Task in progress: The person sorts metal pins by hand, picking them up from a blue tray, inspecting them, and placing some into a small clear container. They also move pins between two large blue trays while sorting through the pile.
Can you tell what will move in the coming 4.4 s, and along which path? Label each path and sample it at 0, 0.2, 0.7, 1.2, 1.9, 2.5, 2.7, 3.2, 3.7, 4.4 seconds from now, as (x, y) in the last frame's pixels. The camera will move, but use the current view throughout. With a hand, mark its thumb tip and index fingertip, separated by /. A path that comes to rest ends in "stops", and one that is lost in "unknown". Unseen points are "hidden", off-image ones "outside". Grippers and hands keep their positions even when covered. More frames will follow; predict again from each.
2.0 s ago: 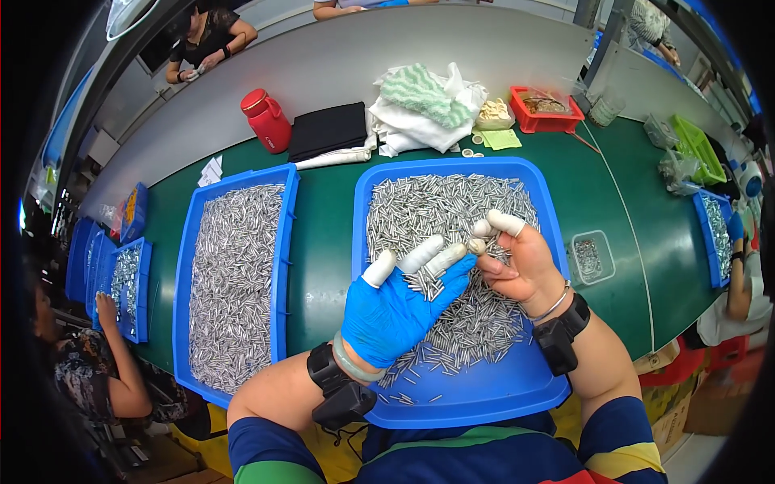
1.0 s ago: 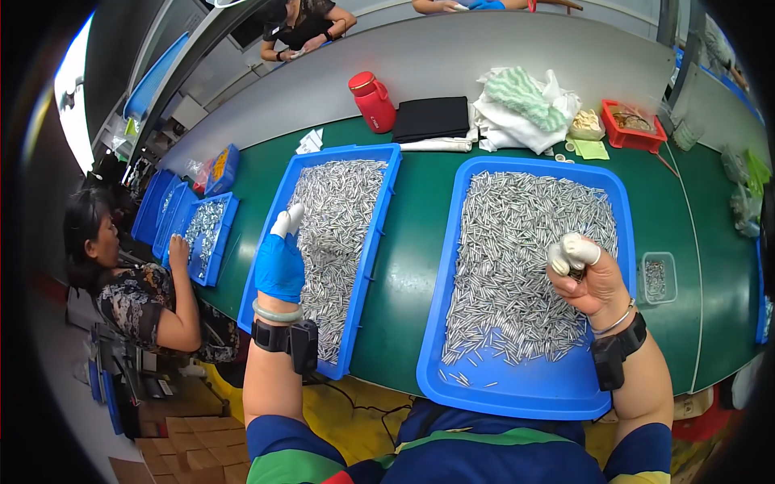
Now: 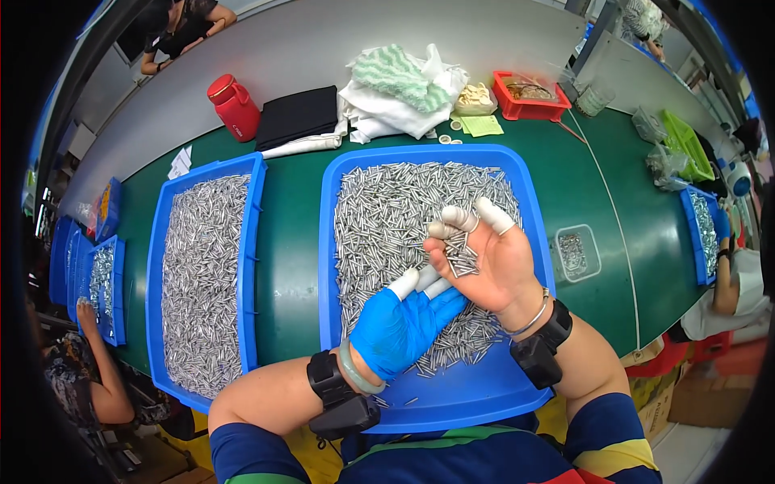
bunch of metal pins: (460, 254) (459, 259) (457, 279) (462, 282) (485, 254) (474, 255) (472, 258) (453, 266) (470, 258) hidden
left hand: (415, 270)/(449, 262) (411, 268)/(443, 259) (404, 270)/(423, 264) (408, 264)/(443, 260) (423, 280)/(455, 276) (447, 297)/(457, 291) (448, 296)/(455, 294) (442, 293)/(444, 296) (428, 281)/(430, 288) (443, 301)/(446, 309)
right hand: (487, 200)/(447, 212) (485, 199)/(438, 212) (462, 249)/(417, 242) (463, 255)/(418, 256) (491, 230)/(457, 209) (490, 210)/(455, 202) (496, 210)/(456, 204) (476, 221)/(436, 220) (475, 217)/(448, 214) (450, 239)/(429, 236)

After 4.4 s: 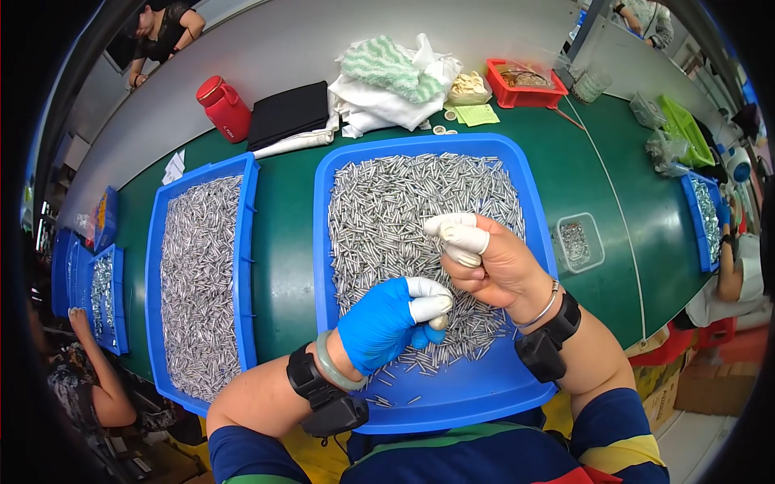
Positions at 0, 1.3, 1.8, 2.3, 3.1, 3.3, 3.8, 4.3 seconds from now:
bunch of metal pins: hidden hidden (462, 247) (489, 230) (465, 249) (463, 252) (469, 245) (469, 253)
left hand: (443, 296)/(446, 304) (493, 179)/(518, 200) (402, 251)/(436, 248) (403, 248)/(441, 247) (447, 282)/(448, 268) (444, 283)/(443, 265) (465, 346)/(471, 333) (418, 260)/(448, 259)
right hand: (448, 231)/(426, 230) (445, 210)/(435, 207) (476, 200)/(441, 199) (512, 185)/(484, 183) (494, 197)/(451, 196) (491, 197)/(446, 201) (498, 190)/(453, 192) (506, 192)/(452, 196)

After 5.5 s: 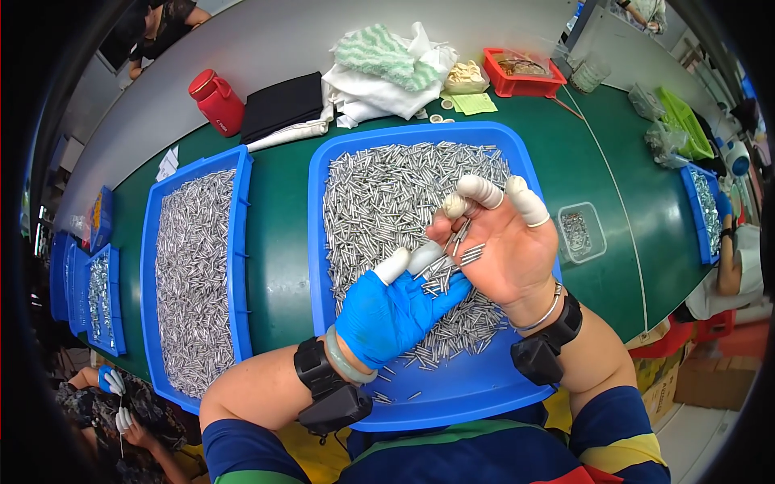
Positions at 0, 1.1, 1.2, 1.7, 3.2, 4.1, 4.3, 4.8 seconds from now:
bunch of metal pins: (446, 266) (416, 253) (416, 256) (418, 264) (449, 316) (438, 306) (441, 304) (439, 285)
left hand: (404, 248)/(442, 239) (376, 234)/(420, 217) unknown

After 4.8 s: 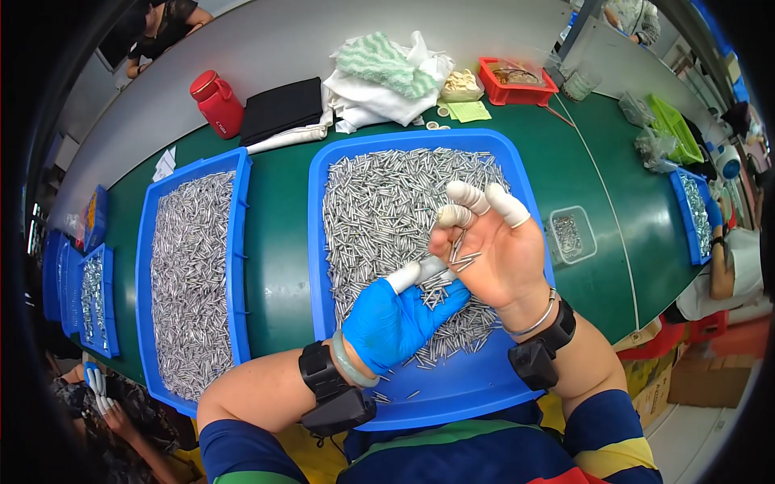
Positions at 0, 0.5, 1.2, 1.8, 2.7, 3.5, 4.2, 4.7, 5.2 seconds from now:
bunch of metal pins: (437, 286) (437, 286) (434, 293) (423, 275) (385, 241) (275, 259) hidden hidden hidden
bunch of metal pins: hidden hidden hidden hidden (455, 258) (463, 247) (464, 252) (472, 251) (475, 267)
left hand: (415, 264)/(446, 258) (414, 263)/(437, 251) (408, 261)/(439, 247) (384, 245)/(434, 233) (347, 217)/(395, 201) (228, 235)/(271, 216) (261, 254)/(309, 233) (406, 241)/(448, 239) (404, 246)/(446, 239)
right hand: (495, 188)/(452, 188) (513, 190)/(440, 197) (526, 236)/(406, 262) (448, 249)/(456, 204) (450, 237)/(438, 238) (455, 211)/(444, 230) (459, 214)/(446, 234) (472, 218)/(450, 231) (463, 234)/(441, 252)

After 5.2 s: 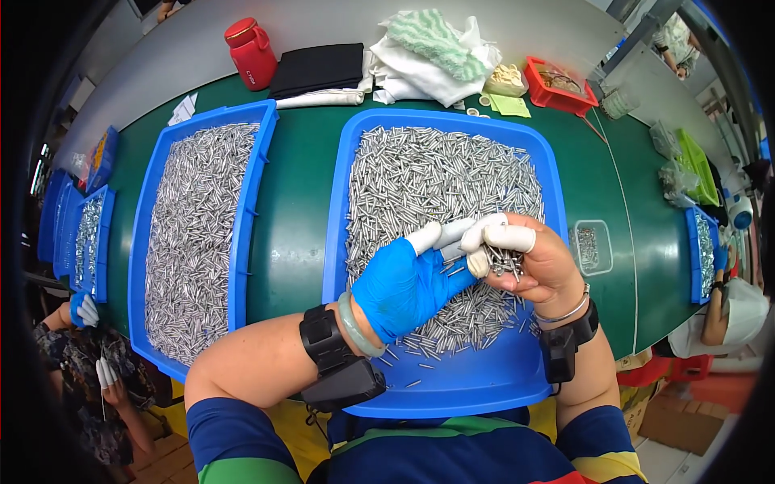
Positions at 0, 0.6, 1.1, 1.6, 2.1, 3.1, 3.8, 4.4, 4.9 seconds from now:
bunch of metal pins: (504, 260) (508, 248) (513, 248) (506, 267) (557, 268) (622, 268) (488, 241) (499, 250) (502, 260)
small bunch of metal pins: (454, 269) (454, 270) (455, 269) (449, 266) (442, 259) (437, 266) (444, 274) stops
left hand: (432, 227)/(475, 227) (431, 222)/(474, 227) (435, 226)/(478, 226) (434, 224)/(469, 223) (416, 214)/(455, 218) (423, 226)/(460, 225) (431, 230)/(462, 231) (431, 227)/(467, 228) (433, 227)/(469, 228)
right hand: (497, 225)/(471, 239) (511, 219)/(477, 222) (514, 225)/(479, 219) (474, 241)/(460, 236) (460, 248)/(455, 236) (613, 242)/(606, 236) (481, 202)/(450, 217) (496, 222)/(455, 218) (499, 238)/(454, 223)

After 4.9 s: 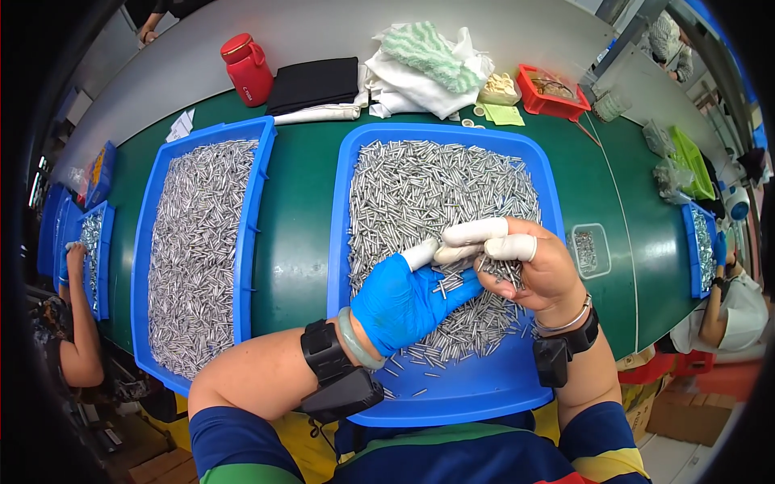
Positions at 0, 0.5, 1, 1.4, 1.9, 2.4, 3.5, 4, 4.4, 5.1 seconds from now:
bunch of metal pins: (501, 269) (519, 259) (516, 263) (522, 253) (517, 273) (542, 256) (514, 268) (528, 248) (519, 245) (525, 242)
small bunch of metal pins: (448, 283) (451, 275) (454, 278) (451, 279) (452, 282) (453, 278) (438, 273) (439, 271) (437, 275) (212, 268)
left hand: (433, 240)/(468, 238) (431, 238)/(471, 237) (429, 234)/(472, 232) (427, 235)/(473, 233) (427, 234)/(470, 235) (427, 234)/(476, 242) (421, 236)/(450, 247) (418, 233)/(460, 234) (408, 236)/(458, 232) (164, 250)/(209, 218)
right hand: (498, 248)/(454, 235) (519, 238)/(477, 223) (511, 248)/(468, 226) (522, 239)/(479, 215) (508, 258)/(465, 234) (538, 236)/(504, 214) (481, 239)/(462, 240) (508, 213)/(481, 210) (501, 211)/(475, 206) (506, 214)/(481, 208)

